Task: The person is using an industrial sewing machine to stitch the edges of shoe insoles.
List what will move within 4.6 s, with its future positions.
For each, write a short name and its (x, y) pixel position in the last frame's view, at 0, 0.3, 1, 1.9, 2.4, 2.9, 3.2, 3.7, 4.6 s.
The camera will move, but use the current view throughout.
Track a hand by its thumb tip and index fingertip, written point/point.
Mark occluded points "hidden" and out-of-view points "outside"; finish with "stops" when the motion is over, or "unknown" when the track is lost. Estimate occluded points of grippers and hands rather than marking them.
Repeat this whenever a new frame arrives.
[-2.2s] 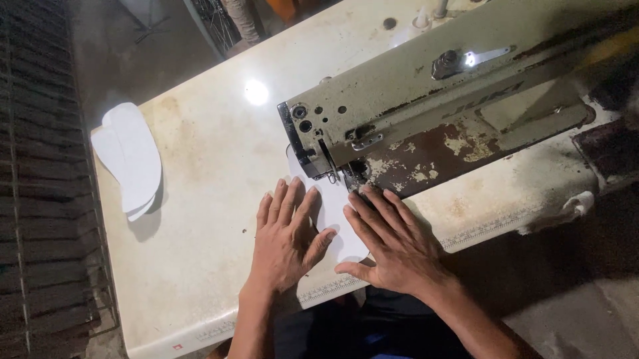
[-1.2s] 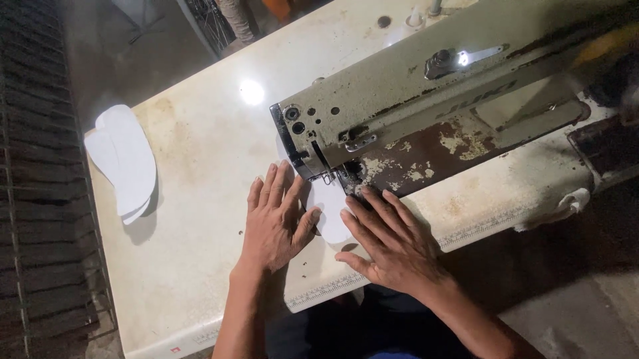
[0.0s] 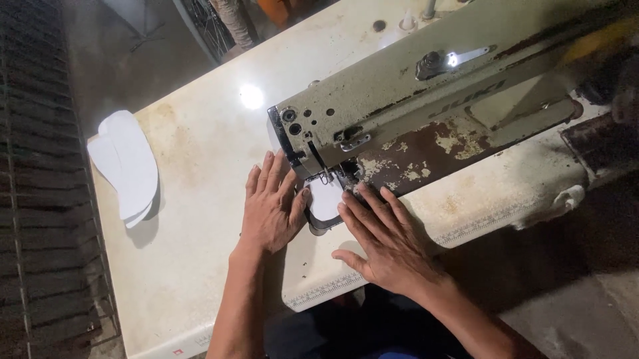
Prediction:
white shoe insole: (303, 177) (300, 172) (288, 161) (280, 197) (312, 226) (327, 224) (329, 220) (329, 213) (326, 199)
left hand: (307, 192)/(302, 160) (305, 188)/(299, 158) (299, 181)/(291, 155) (298, 226)/(282, 205) (340, 280)/(311, 253) (360, 295)/(345, 267) (352, 285)/(344, 262) (351, 271)/(333, 229) (319, 223)/(316, 190)
right hand: (332, 252)/(339, 207) (330, 253)/(338, 201) (325, 246)/(336, 195) (328, 246)/(340, 188) (329, 243)/(339, 194) (340, 230)/(340, 191) (340, 228)/(342, 189) (340, 232)/(344, 191) (337, 233)/(343, 196)

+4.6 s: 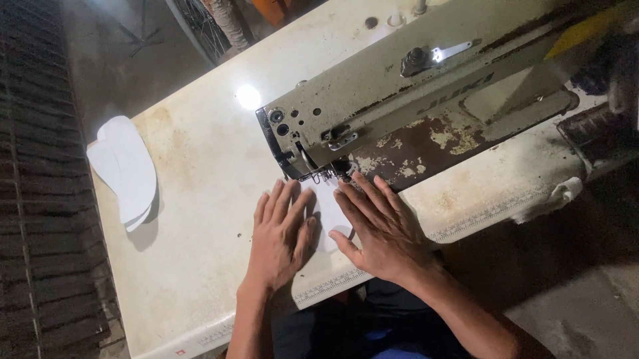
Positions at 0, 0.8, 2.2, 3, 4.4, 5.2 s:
white shoe insole: (319, 197) (313, 185) (293, 170) (276, 162) (335, 224) (331, 202)
left hand: (314, 221)/(310, 189) (301, 186)/(296, 159) (295, 183)/(292, 151) (293, 181)/(282, 157) (388, 307)/(368, 275) outside
right hand: (331, 231)/(335, 194) (336, 232)/(336, 207) (324, 237)/(333, 194) (323, 239)/(326, 194) (335, 247)/(332, 207) (347, 245)/(339, 210)

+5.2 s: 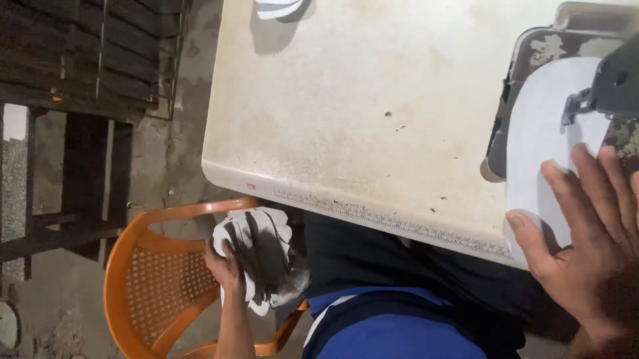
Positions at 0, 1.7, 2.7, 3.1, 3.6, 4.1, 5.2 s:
white shoe insole: (544, 155) (561, 118) (592, 106) (588, 101) (628, 79) outside outside
white shoe insole: hidden (278, 207) (521, 281) (530, 279) (545, 270) (555, 264) (557, 230)
left hand: (223, 241)/(210, 239) (250, 200)/(216, 185) (483, 225)/(490, 198) (490, 246)/(514, 219) (504, 233)/(529, 210) (521, 237)/(536, 204) (513, 213)/(547, 173)
right hand: (514, 214)/(546, 171) (537, 221)/(558, 180) (555, 224)/(532, 189) (549, 217)/(544, 185) (575, 230)/(568, 199) (577, 223)/(583, 201) (577, 245)/(588, 209)

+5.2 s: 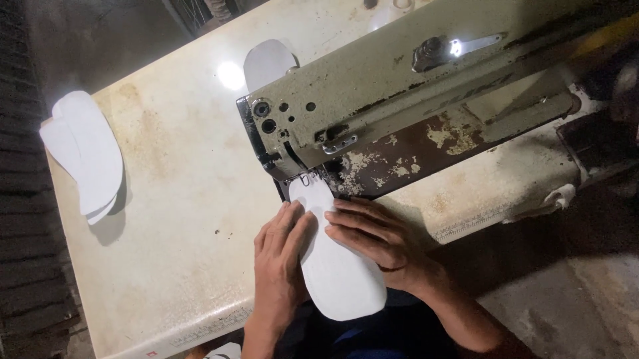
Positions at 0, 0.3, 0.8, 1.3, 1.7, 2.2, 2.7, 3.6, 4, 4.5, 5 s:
white shoe insole: (272, 80) (272, 80) (220, 100) (126, 116) (81, 154) (70, 161) stops
white shoe insole: (333, 247) (329, 244) (318, 232) (314, 222) (310, 215) (306, 204) (304, 196) (303, 186) (298, 178) (293, 167) (285, 157)
left hand: (319, 248)/(309, 216) (270, 191)/(278, 167) (259, 132)/(238, 136) (99, 169)/(107, 153) (105, 186)/(108, 188) (295, 223)/(280, 184) (316, 244)/(297, 199) (310, 231)/(290, 182) (303, 218)/(283, 172) (298, 201)/(282, 168) (294, 191)/(278, 172)
right hand: (339, 253)/(326, 229) (340, 251)/(323, 224) (342, 252)/(321, 223) (339, 244)/(319, 224) (324, 278)/(315, 216) (312, 273)/(313, 206) (314, 263)/(320, 201) (325, 242)/(330, 211) (331, 234)/(334, 212) (324, 238)/(330, 206) (318, 241)/(325, 193)

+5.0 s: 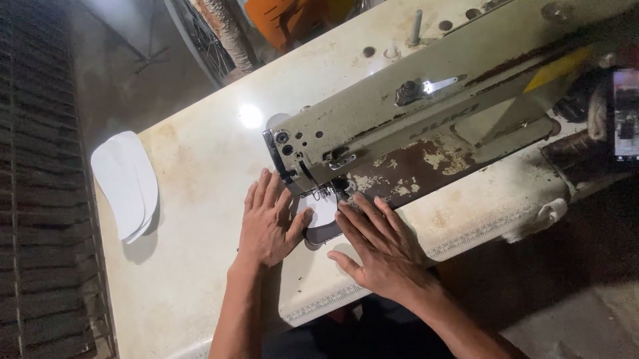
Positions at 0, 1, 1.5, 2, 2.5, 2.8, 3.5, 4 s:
white shoe insole: (300, 182) (280, 185) (270, 213) (284, 231) (304, 237) (307, 237) (305, 223) (288, 224)
left hand: (308, 211)/(294, 195) (307, 216)/(286, 190) (304, 236)/(286, 214) (305, 255)/(291, 232) (328, 285)/(308, 258) (351, 305)/(327, 278) (279, 331)/(288, 315) outside
right hand: (330, 256)/(335, 211) (328, 255)/(335, 205) (329, 255)/(333, 210) (339, 244)/(333, 211) (341, 243)/(331, 215) (341, 241)/(331, 212) (331, 282)/(332, 210) (334, 281)/(326, 222)

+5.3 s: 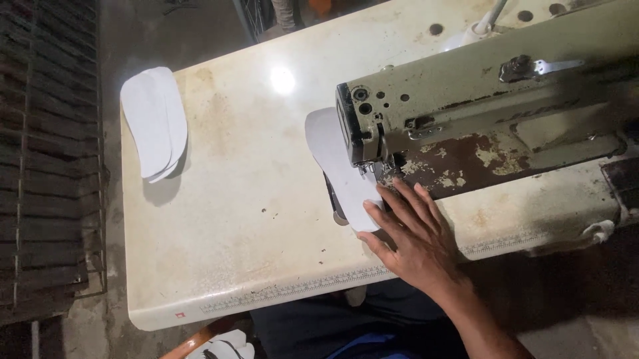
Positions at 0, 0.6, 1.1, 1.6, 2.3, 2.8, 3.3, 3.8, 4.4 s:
white shoe insole: (345, 175) (351, 169) (357, 163) (375, 130) stops
white shoe insole: hidden hidden (320, 300) (379, 284) (378, 271) (380, 263) (379, 257) (380, 247) (378, 242)
right hand: (361, 234)/(365, 203) (364, 229)/(372, 206) (367, 232)/(374, 199) (384, 241)/(363, 227) (378, 257)/(368, 224) (389, 267)/(371, 228) (388, 259)/(375, 227) (384, 254)/(377, 225) (374, 260)/(381, 218)

